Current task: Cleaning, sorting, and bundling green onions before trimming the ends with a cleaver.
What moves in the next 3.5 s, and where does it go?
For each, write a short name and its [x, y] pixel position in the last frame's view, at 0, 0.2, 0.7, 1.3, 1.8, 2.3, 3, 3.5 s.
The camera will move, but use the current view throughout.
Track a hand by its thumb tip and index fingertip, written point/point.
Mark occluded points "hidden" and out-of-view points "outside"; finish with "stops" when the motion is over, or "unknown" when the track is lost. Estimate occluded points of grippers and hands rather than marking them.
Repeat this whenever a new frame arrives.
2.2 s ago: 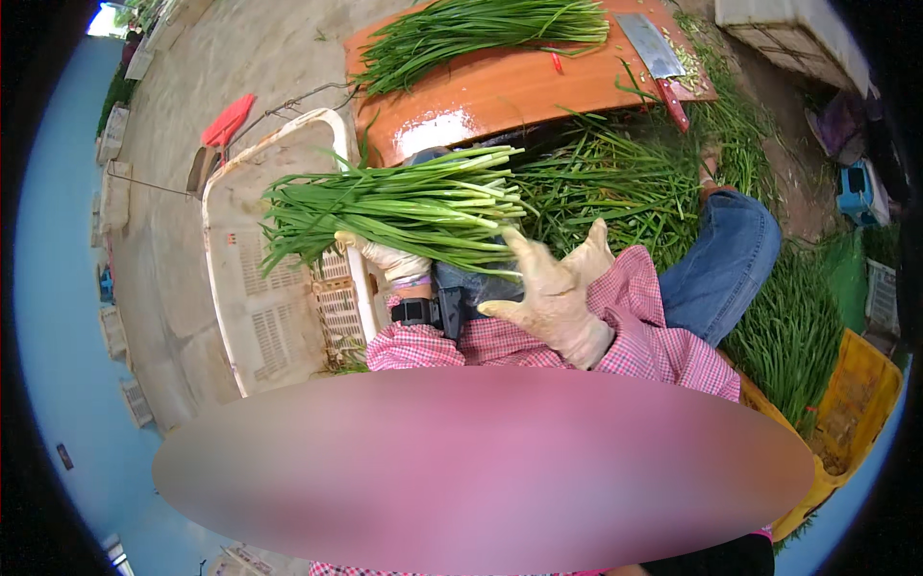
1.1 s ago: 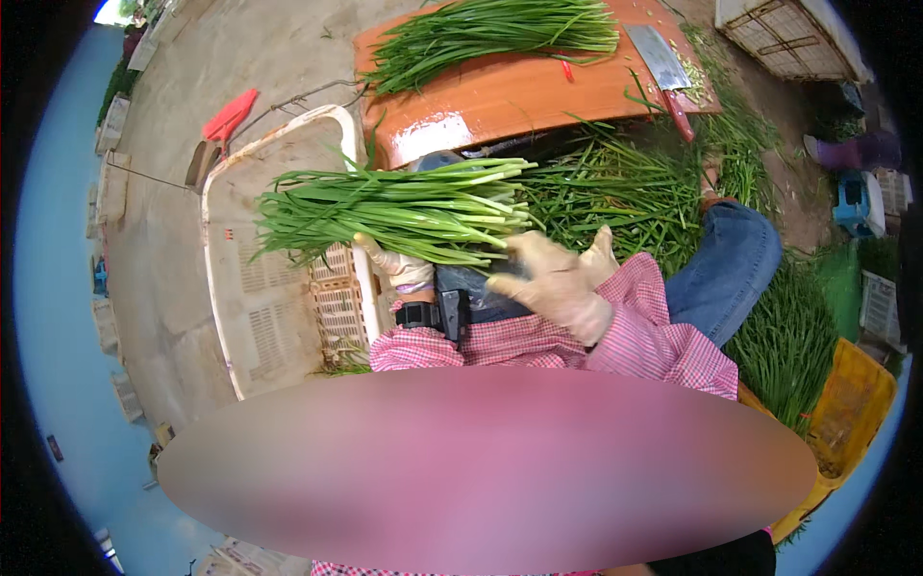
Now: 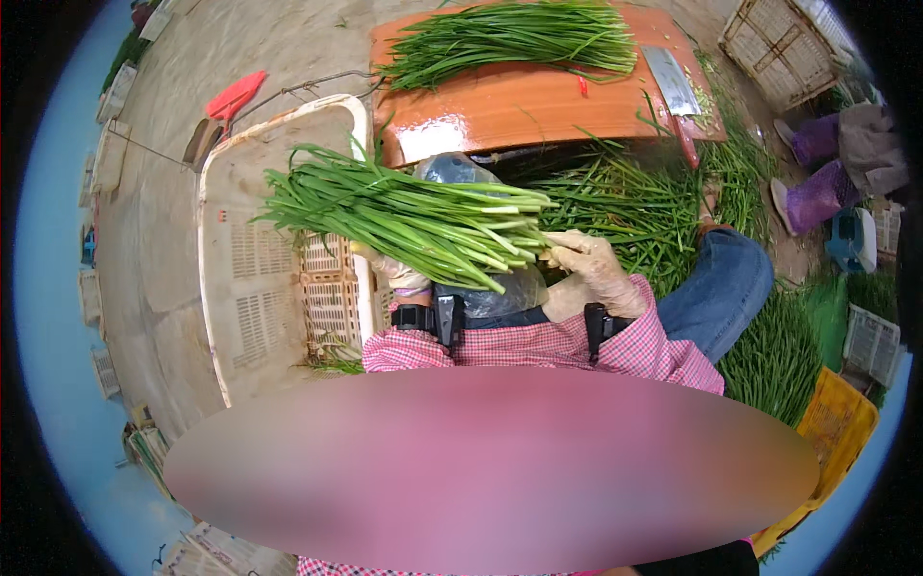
bunch of green onions: [404, 216] [404, 219] [392, 217] [384, 206] [397, 210] [353, 86] [388, 56] [400, 73]
left hand: [349, 250]/[374, 197] [351, 253]/[377, 198] [361, 245]/[388, 197] [389, 229]/[402, 194] [387, 229]/[396, 191] [446, 156]/[450, 123] [448, 130]/[446, 105] [455, 141]/[428, 96]
right hand: [554, 252]/[541, 238] [544, 251]/[534, 239] [548, 237]/[546, 222] [452, 244]/[442, 236] [527, 335]/[515, 324] [451, 199]/[454, 76] [448, 132]/[459, 44] [452, 132]/[449, 65]

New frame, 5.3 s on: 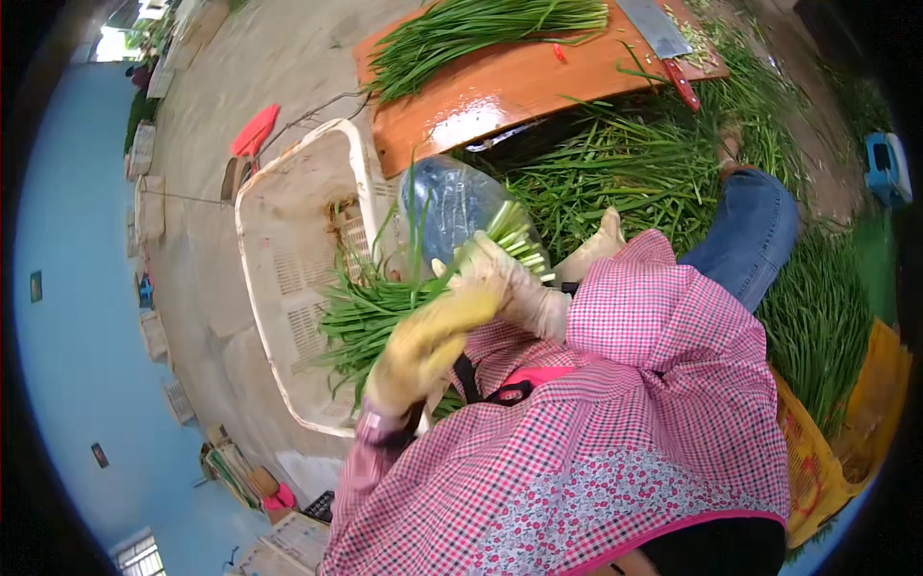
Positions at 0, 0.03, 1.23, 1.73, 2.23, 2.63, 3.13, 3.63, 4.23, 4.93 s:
bunch of green onions: [411, 300] [402, 301] [446, 295] [449, 291] [457, 264] [459, 272] [460, 267] [450, 283] [440, 282] [471, 273]
left hand: [460, 339]/[471, 313] [468, 315]/[482, 289] [492, 294]/[466, 234] [488, 297]/[469, 248] [471, 274]/[470, 240] [475, 281]/[470, 241] [476, 278]/[469, 239] [477, 282]/[446, 238] [465, 298]/[457, 256] [494, 293]/[454, 248]
right hand: [465, 280]/[444, 262] [466, 281]/[446, 263] [487, 202]/[458, 197] [506, 208]/[481, 195] [551, 128]/[502, 128] [521, 175]/[501, 149] [547, 166]/[529, 131] [579, 220]/[527, 231] [490, 265]/[506, 207] [480, 247]/[487, 185]

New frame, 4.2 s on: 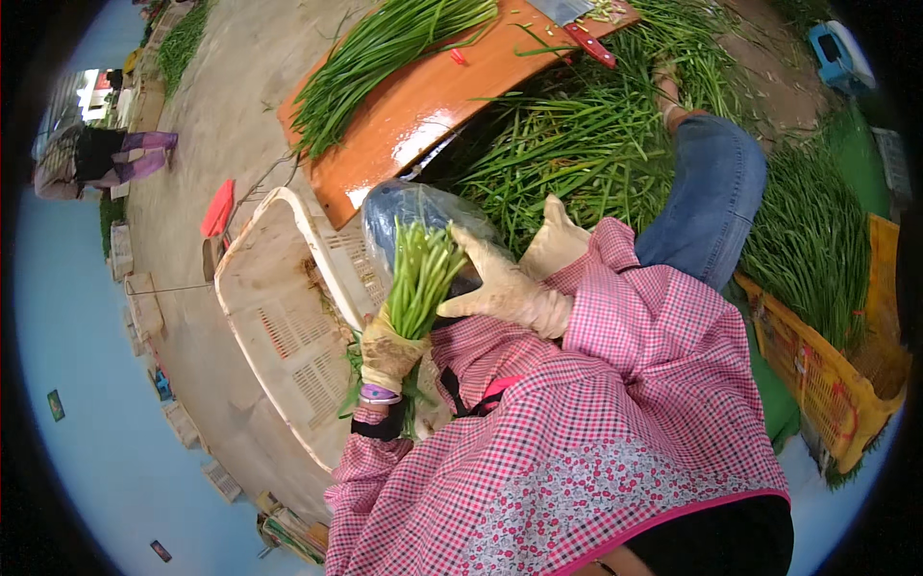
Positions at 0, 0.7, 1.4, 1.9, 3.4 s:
bunch of green onions: [408, 314] [429, 301] [380, 280] [409, 299] [431, 308]
beige cloth towel: hidden [728, 295] [691, 285] [708, 285] [408, 231]
left hand: [437, 322]/[417, 286] [462, 311]/[414, 278] [402, 297]/[390, 285] [427, 321]/[434, 313] [468, 335]/[449, 307]
right hand: [441, 290]/[444, 229] [415, 281]/[413, 217] [671, 268]/[672, 272] [694, 264]/[695, 253] [408, 252]/[401, 233]

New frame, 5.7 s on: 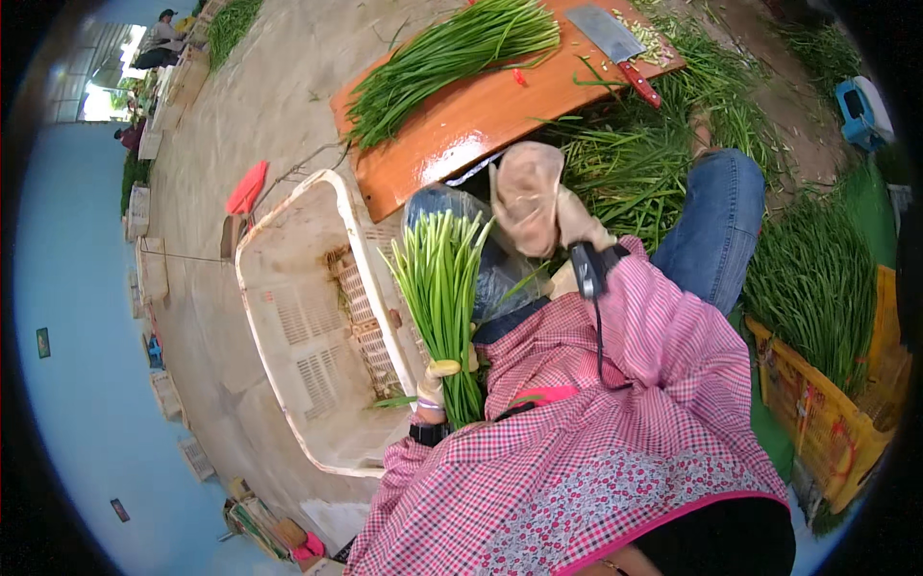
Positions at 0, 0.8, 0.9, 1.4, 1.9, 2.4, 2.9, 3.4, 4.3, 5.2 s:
bunch of green onions: [447, 328] [454, 328] [453, 327] [450, 325] [407, 346] [441, 326] [449, 311] [417, 307] [403, 298] [413, 288]
beige cloth towel: [528, 196] [496, 197] [480, 196] [511, 202] [552, 175] [514, 158] [458, 203] [542, 131] [450, 222] [569, 157]
left hand: [452, 364]/[466, 327] [451, 365]/[475, 331] [451, 365]/[479, 328] [448, 366]/[475, 332] [439, 376]/[434, 349] [445, 316]/[431, 282] [458, 323]/[435, 282] [399, 315]/[396, 288] [390, 297]/[391, 270] [420, 315]/[409, 287]
right hand: [519, 196]/[509, 180] [484, 257]/[482, 235] [481, 263]/[483, 245] [483, 245]/[480, 226] [594, 150]/[583, 145] [487, 247]/[486, 235] [497, 223]/[505, 211] [500, 206]/[493, 192] [486, 218]/[482, 212] [582, 163]/[562, 159]

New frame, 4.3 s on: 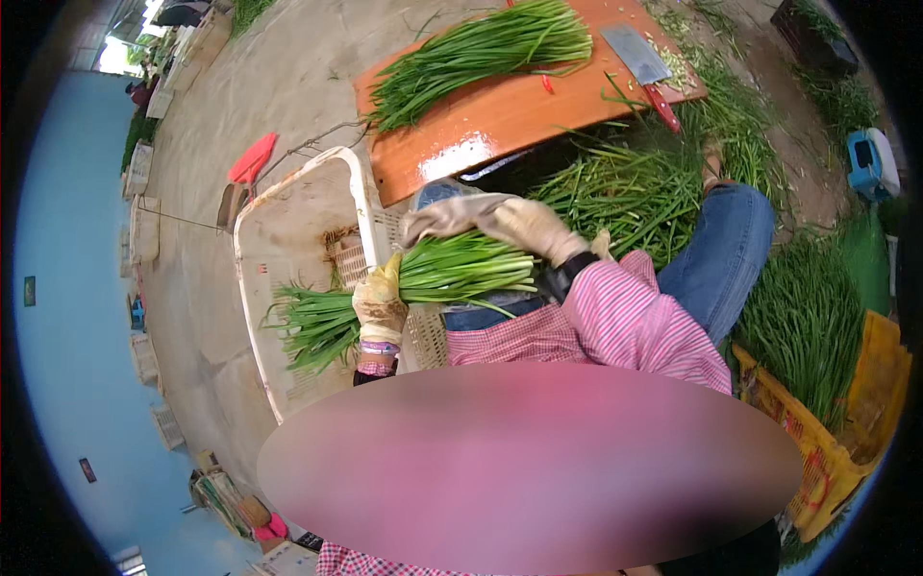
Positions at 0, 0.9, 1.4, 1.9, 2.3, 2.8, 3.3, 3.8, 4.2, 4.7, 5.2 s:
bunch of green onions: [404, 285] [414, 276] [404, 293] [411, 290] [401, 273] stops
beige cloth towel: [459, 216] [584, 168] [447, 196] [469, 165] [573, 119] [679, 344] [709, 273] stops
left hand: [391, 283]/[395, 256] [419, 304]/[411, 275] [416, 299]/[401, 277] [420, 298]/[400, 277] [409, 294]/[385, 267] [401, 279]/[377, 239] [405, 287]/[381, 239] [405, 295]/[377, 235] [400, 290]/[380, 238] [399, 292]/[379, 239] [409, 296]/[374, 235]
right hand: [497, 217]/[492, 210] [598, 175]/[577, 169] [479, 231]/[478, 212] [455, 209]/[464, 197] [623, 126]/[616, 130] [652, 389]/[652, 361] [476, 231]/[485, 219] [497, 224]/[502, 226] [641, 210]/[646, 209] [504, 195]/[490, 179] [492, 212]/[493, 204]

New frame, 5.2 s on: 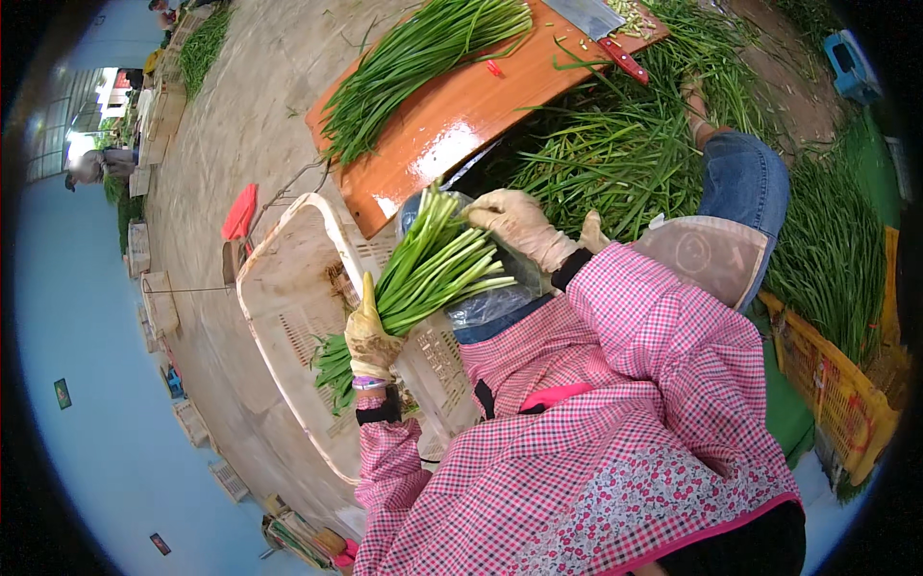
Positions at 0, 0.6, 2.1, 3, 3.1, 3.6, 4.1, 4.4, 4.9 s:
left hand: [414, 321]/[363, 272] [410, 322]/[385, 284] [411, 315]/[378, 290] [422, 335]/[369, 282] [416, 349]/[365, 284] [459, 314]/[407, 246] [446, 317]/[397, 243] [445, 311]/[402, 242] [438, 299]/[399, 244]
right hand: [470, 220]/[471, 210] [470, 164]/[451, 155] [471, 193]/[476, 187] [580, 181]/[589, 164] [558, 174]/[560, 159] [416, 178]/[404, 172] [437, 173]/[421, 190] [463, 209]/[446, 187] [431, 210]/[413, 213]

